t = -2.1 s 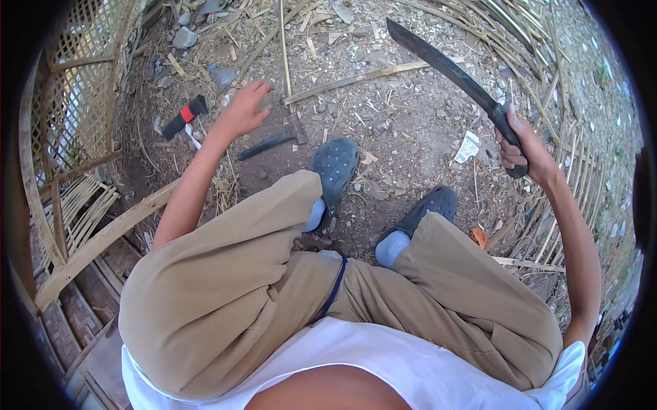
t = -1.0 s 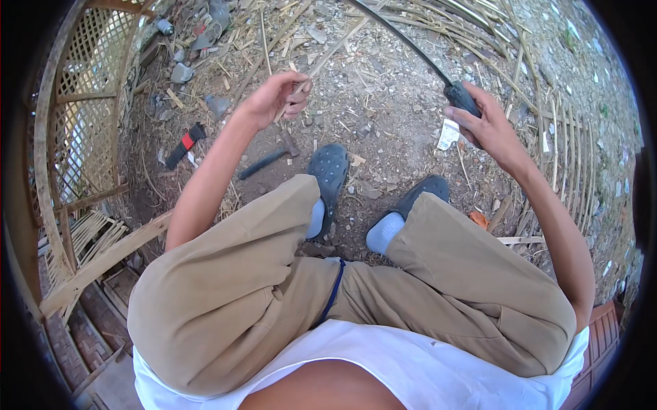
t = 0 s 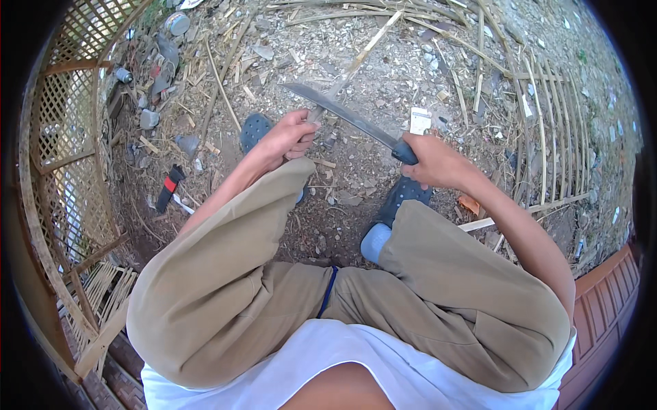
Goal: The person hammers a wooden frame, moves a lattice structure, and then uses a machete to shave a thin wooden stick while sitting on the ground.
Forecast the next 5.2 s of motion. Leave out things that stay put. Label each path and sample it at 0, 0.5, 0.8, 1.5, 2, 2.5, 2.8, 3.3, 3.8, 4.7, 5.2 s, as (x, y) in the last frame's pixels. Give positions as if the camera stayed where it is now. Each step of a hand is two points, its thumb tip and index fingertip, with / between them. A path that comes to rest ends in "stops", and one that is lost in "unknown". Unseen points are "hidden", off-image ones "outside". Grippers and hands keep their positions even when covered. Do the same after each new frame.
machete with black handle: (359, 122) (318, 126) (338, 104) (406, 65) (449, 68) (433, 74) (377, 93) (307, 126) (374, 83) (358, 95) (430, 83)
thin bamboo strip with a knot: (354, 67) (339, 73) (341, 75) (348, 83) (365, 98) (352, 86) (340, 84) (333, 92) (334, 86) (332, 95) (292, 79)
left hand: (319, 128)/(315, 127) (328, 142)/(325, 134) (317, 137)/(307, 137) (305, 140)/(296, 141) (292, 151)/(289, 148) (270, 131)/(268, 123) (274, 122)/(269, 112) (265, 135)/(266, 124) (269, 128)/(271, 118) (250, 137)/(257, 126) (211, 99)/(208, 83)
right hand: (401, 164)/(409, 155) (357, 175)/(368, 163) (377, 143)/(386, 136) (423, 116)/(431, 113) (456, 119)/(464, 117) (437, 132)/(442, 133) (399, 148)/(406, 142) (353, 173)/(360, 161) (395, 142)/(403, 133) (387, 149)/(395, 138) (429, 137)/(433, 137)

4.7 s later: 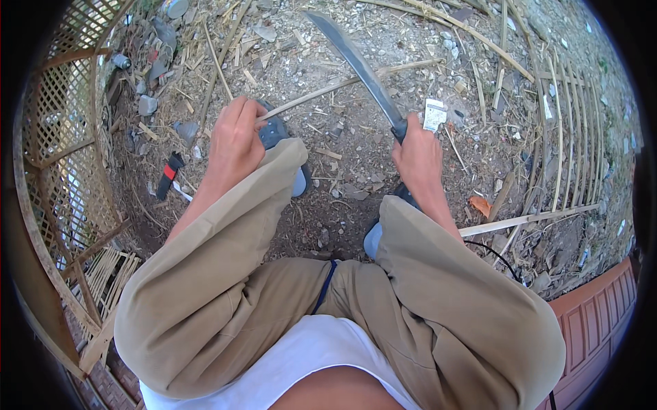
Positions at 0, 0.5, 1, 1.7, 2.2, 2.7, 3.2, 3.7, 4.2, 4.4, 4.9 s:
machete with black handle: (372, 82) (451, 75) (429, 65) (392, 71) (429, 42) (388, 70) (448, 51) (461, 48) (488, 50) (405, 75) (437, 46)
thin bamboo strip with a knot: (344, 83) (298, 65) (264, 47) (371, 98) (418, 70) (383, 51) (357, 70) (356, 79) (361, 86) (368, 85) (362, 48)
left hand: (251, 126)/(259, 115) (206, 87)/(203, 70) unknown
right hand: (401, 142)/(410, 132) (447, 133)/(450, 133) (411, 125)/(420, 126) (352, 128)/(360, 121) (378, 95)/(389, 92) (400, 116)/(427, 118) (448, 101)/(466, 114) (457, 101)/(470, 112) (483, 108)/(491, 115) (439, 121)/(451, 122) (410, 88)/(420, 91)

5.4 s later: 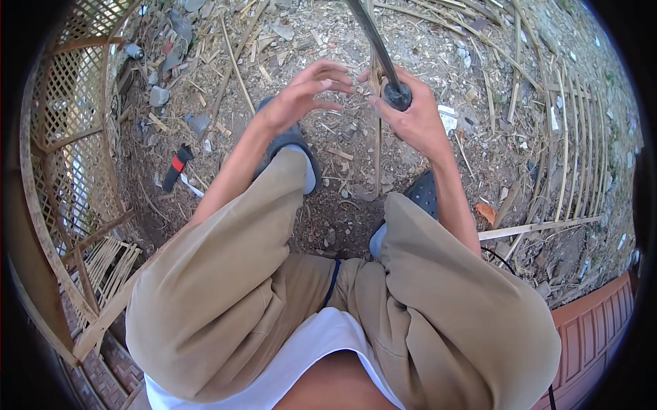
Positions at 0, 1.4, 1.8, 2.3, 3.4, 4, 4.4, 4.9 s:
machete with black handle: (380, 51) (401, 110) (378, 94) (445, 81) (487, 82) (344, 118) (388, 77) (383, 81)
thin bamboo strip with a knot: (376, 87) (360, 100) (381, 92) (371, 89) (392, 97) (365, 81) (365, 84) (355, 74)
left hand: (330, 78)/(348, 69) (295, 134)/(284, 148) (306, 134)/(294, 145) (295, 135)/(283, 142) (323, 132)/(326, 147) (325, 122)/(325, 136) (326, 120)/(320, 138) (326, 110)/(326, 129)
right hand: (371, 101)/(372, 85) (430, 159)/(448, 159) (394, 123)/(415, 133) (452, 119)/(463, 133) (484, 121)/(485, 135) (368, 148)/(392, 148) (403, 106)/(424, 117) (382, 122)/(391, 129)

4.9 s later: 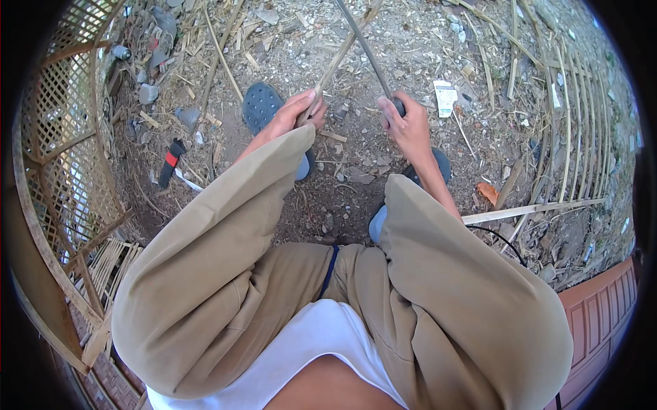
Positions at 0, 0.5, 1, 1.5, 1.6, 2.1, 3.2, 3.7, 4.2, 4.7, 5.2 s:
machete with black handle: (372, 58) (333, 22) (357, 95) (408, 82) (393, 68) (323, 82) (386, 49) (355, 63) (395, 53) (326, 82) (387, 57)
thin bamboo strip with a knot: (341, 53) (333, 11) (312, 77) (308, 89) (307, 93) (312, 94) (297, 112) (314, 99) (314, 104) (316, 91) (321, 89)
left hand: (313, 92)/(314, 112) (330, 65)/(341, 83) (307, 72)/(329, 97) (321, 102)/(320, 101) (322, 108)/(317, 108) (320, 109)/(320, 110) (295, 134)/(299, 129) (296, 130)/(298, 118) (300, 138)/(299, 124) (296, 125)/(297, 105) (293, 127)/(295, 108)
right hand: (372, 101)/(383, 108) (358, 91)/(364, 78) (413, 86)/(405, 79) (434, 134)/(445, 126) (414, 125)/(430, 123) (355, 108)/(379, 108) (401, 75)/(421, 84) (378, 99)/(395, 106) (402, 81)/(421, 91) (358, 115)/(380, 119) (404, 90)/(422, 100)

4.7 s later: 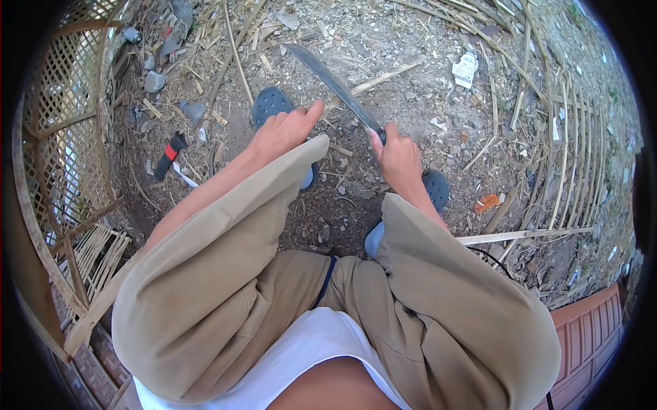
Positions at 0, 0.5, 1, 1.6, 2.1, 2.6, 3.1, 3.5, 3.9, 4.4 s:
machete with black handle: (345, 95) (406, 79) (422, 78) (443, 79) (416, 63) (400, 53) (375, 79) (394, 94) (392, 76) (331, 102)
thin bamboo strip with a knot: (335, 104) (340, 102) (343, 101) (327, 98) (340, 45) (360, 39) (324, 27) (343, 124) (382, 95) (367, 78)
left hand: (310, 134)/(314, 114) (308, 135)/(311, 117) (312, 137)/(312, 118) (284, 148)/(284, 128) (331, 47)/(344, 56) (346, 46)/(359, 27) outside (290, 131)/(312, 125) (315, 129)/(307, 126) (311, 134)/(298, 128)
right hand: (372, 132)/(392, 138) (419, 113)/(434, 125) (430, 107)/(445, 120) (453, 113)/(465, 126) (404, 109)/(410, 121) (374, 109)/(395, 108) (419, 130)/(423, 122) (459, 125)/(453, 114) (411, 127)/(428, 131) (360, 135)/(385, 135)

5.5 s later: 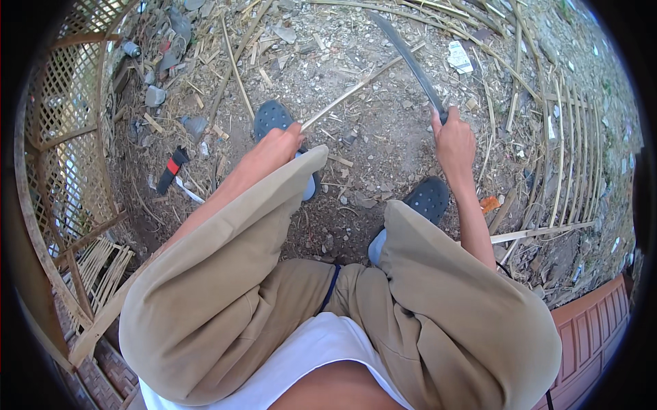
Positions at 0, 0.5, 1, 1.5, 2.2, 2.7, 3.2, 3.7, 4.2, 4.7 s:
machete with black handle: (418, 72) (394, 74) (438, 86) (383, 94) (340, 126) (331, 134) (344, 126) (360, 112) (354, 98) (381, 84)
thin bamboo strip with a knot: (357, 86) (361, 89) (362, 87) (357, 103) (360, 108) (362, 105) (366, 105) (367, 102) (323, 95) (382, 56)
left hand: (303, 155)/(295, 144) (301, 157)/(294, 148) (285, 131)/(273, 127) (294, 138)/(285, 149) (305, 154)/(304, 149) (306, 148)/(304, 143) (308, 152)/(308, 146) (304, 157)/(305, 151) (235, 119)/(237, 101) unknown
right hand: (423, 114)/(440, 124) (415, 114)/(431, 122) (436, 128)/(444, 138) (391, 144)/(406, 146) (370, 152)/(388, 150) (362, 161)/(380, 157) (364, 159)/(383, 155) (373, 150)/(391, 150) (366, 156)/(386, 153) (390, 145)/(402, 138)

